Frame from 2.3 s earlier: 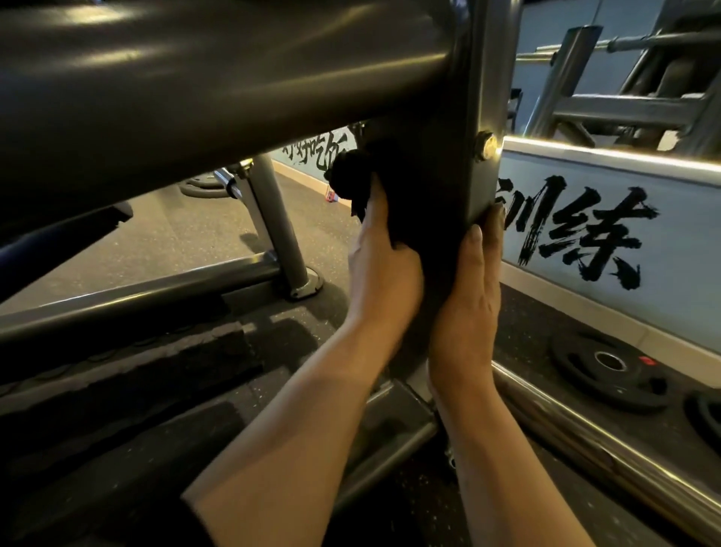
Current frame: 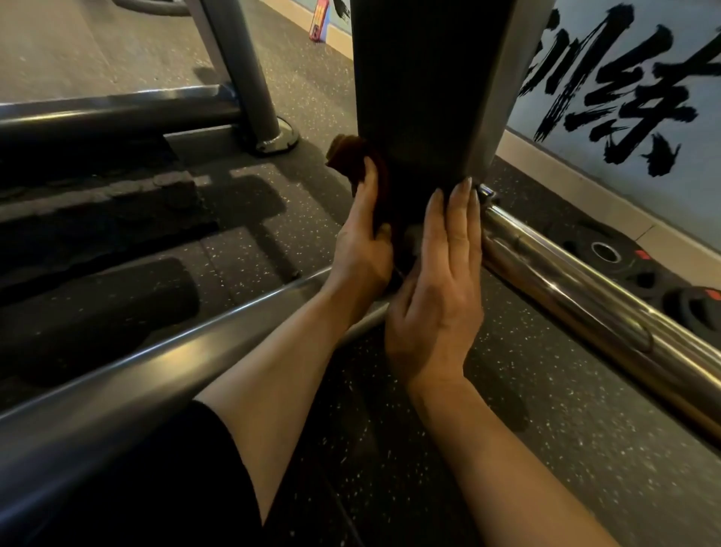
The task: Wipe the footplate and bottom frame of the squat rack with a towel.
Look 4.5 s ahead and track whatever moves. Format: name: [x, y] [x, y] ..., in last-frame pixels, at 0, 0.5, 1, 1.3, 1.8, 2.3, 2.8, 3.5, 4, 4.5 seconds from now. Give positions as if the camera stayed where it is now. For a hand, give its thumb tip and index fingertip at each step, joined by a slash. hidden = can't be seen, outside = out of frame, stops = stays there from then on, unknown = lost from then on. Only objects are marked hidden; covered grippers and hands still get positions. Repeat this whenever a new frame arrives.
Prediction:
dark brown towel: hidden [361, 211] [407, 282] [376, 284] [363, 266] [381, 301] [490, 215] [647, 322] outside [561, 228]

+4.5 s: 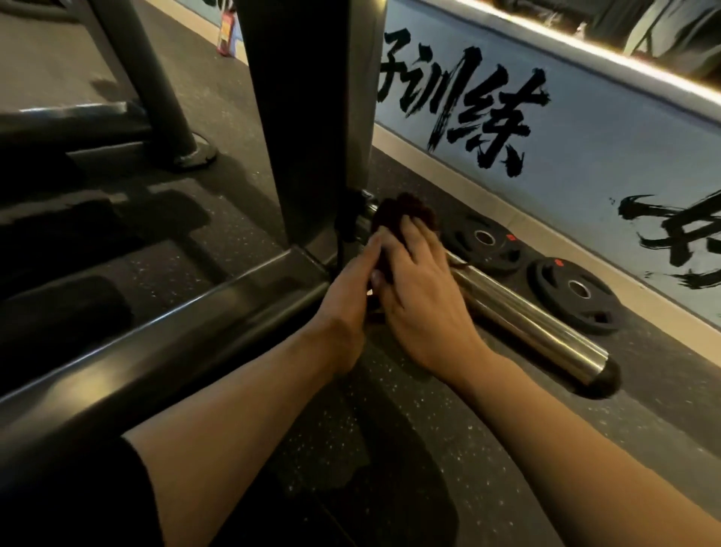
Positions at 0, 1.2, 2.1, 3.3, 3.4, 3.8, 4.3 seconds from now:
dark brown towel: [402, 217] [402, 291] [425, 270] hidden hidden hidden hidden
left hand: [387, 246]/[408, 243] [418, 291]/[423, 260] [393, 244]/[391, 208] unknown
right hand: [375, 270]/[379, 228] [397, 235]/[387, 214] [425, 285]/[433, 222] unknown

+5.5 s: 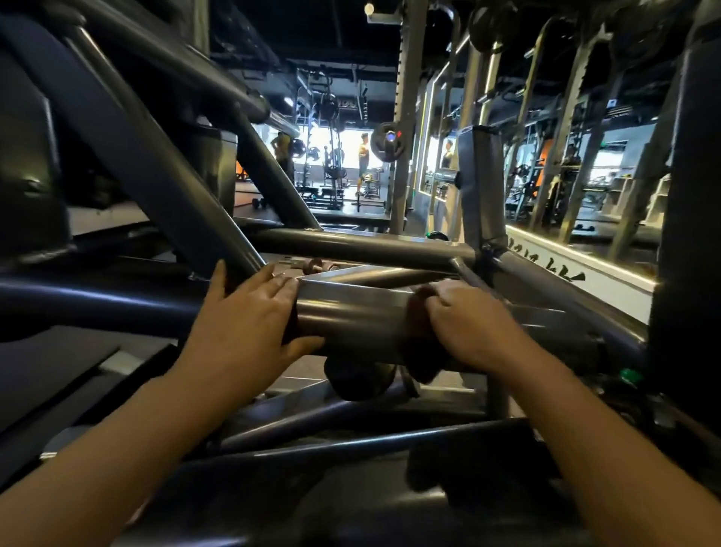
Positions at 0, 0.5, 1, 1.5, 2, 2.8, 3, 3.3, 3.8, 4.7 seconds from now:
dark brown towel: [422, 330] [380, 336] [423, 342] [414, 505] [430, 501] [223, 452] [206, 485] [72, 495] [165, 486] [222, 482]
left hand: [327, 332]/[300, 271] [335, 327]/[304, 263] [330, 328]/[293, 263] [323, 496]/[280, 427] outside/[145, 487] [143, 521]/[183, 452] [190, 522]/[205, 463] [44, 529]/[64, 479] [164, 517]/[175, 463] [207, 512]/[227, 459]
right hand: [428, 294]/[425, 303] [375, 303]/[394, 281] [419, 338]/[435, 285] [404, 480]/[432, 421] [433, 481]/[464, 418] [164, 503]/[191, 434] [264, 480]/[299, 437] [234, 493]/[299, 452] [242, 499]/[300, 461] [238, 486]/[273, 433]

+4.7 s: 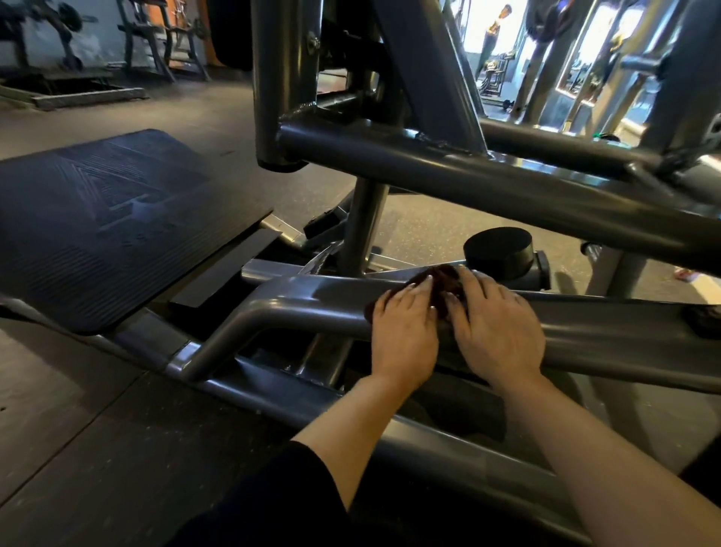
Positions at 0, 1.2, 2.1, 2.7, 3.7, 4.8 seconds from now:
dark brown towel: [434, 289] [463, 301] [268, 304] [477, 136] [392, 141] [422, 149]
left hand: [429, 301]/[433, 278] [425, 348]/[430, 303] [260, 312]/[263, 290] [430, 186]/[428, 117] [352, 158]/[351, 98] [394, 171]/[410, 114]
right hand: [452, 290]/[465, 269] [445, 361]/[433, 324] [327, 313]/[346, 275] [445, 173]/[469, 112] [415, 203]/[399, 147] [444, 196]/[414, 153]

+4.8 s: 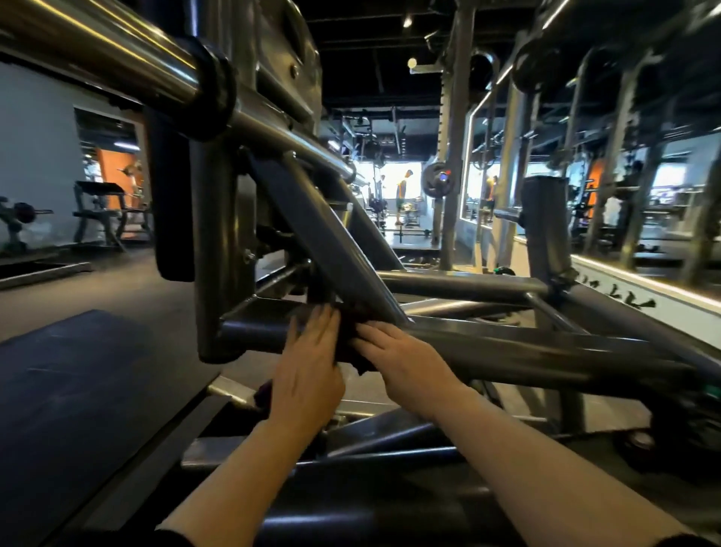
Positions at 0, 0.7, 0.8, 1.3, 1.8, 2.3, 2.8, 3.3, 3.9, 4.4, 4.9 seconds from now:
dark brown towel: [353, 329] [493, 324] [549, 333] [534, 329] [515, 327] [487, 311] [380, 269] [330, 206] [335, 239] [299, 181] [282, 21]
left hand: [331, 353]/[337, 304] [473, 311]/[452, 283] [473, 313]/[450, 288] [465, 327]/[451, 319] [461, 332]/[450, 318] [462, 334]/[449, 325] [349, 318]/[348, 267] [304, 163]/[295, 158] [292, 173]/[267, 113] [296, 153]/[279, 91] [230, 99]/[199, 29]
right hand: [381, 367]/[347, 334] [498, 330]/[490, 317] [555, 333]/[555, 328] [538, 331]/[539, 325] [518, 332]/[517, 324] [479, 319]/[481, 323] [384, 277]/[370, 266] [327, 224]/[330, 201] [335, 248]/[336, 239] [322, 229]/[295, 195] [302, 39]/[280, 10]

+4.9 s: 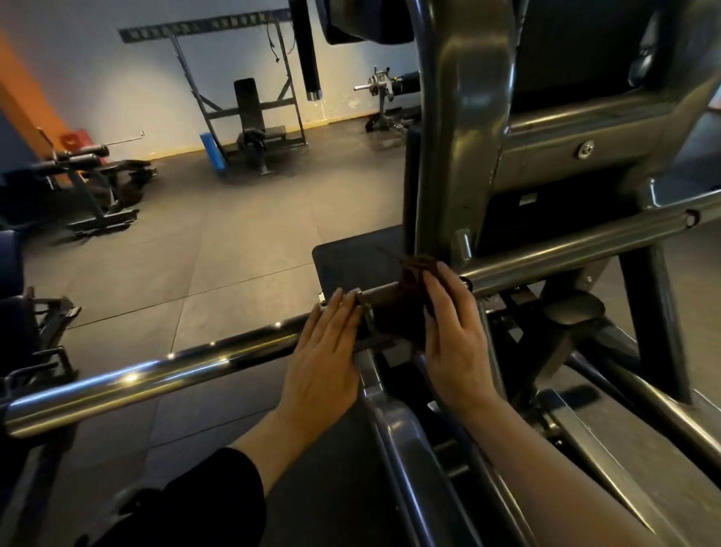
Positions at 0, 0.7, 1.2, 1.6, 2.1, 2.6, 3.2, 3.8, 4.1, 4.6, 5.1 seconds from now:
dark brown towel: [408, 302] [278, 327] [97, 370] [195, 358] [393, 285] [435, 265] [432, 262] [462, 175] [450, 225] [482, 205] [466, 93]
left hand: [351, 358]/[358, 304] [127, 419]/[103, 361] [102, 427]/[75, 368] [158, 449]/[154, 371] [345, 348]/[356, 288] [437, 313]/[427, 235] [441, 307]/[436, 246] [443, 229]/[431, 167] [426, 233]/[427, 166] [439, 174]/[436, 78] [437, 128]/[448, 69]
right hand: [423, 312]/[427, 272] [299, 375]/[282, 320] [108, 454]/[79, 389] [218, 409]/[198, 356] [381, 335]/[383, 278] [425, 305]/[426, 271] [435, 279]/[430, 256] [449, 205]/[463, 165] [436, 262]/[437, 225] [459, 242]/[477, 190] [426, 154]/[450, 89]

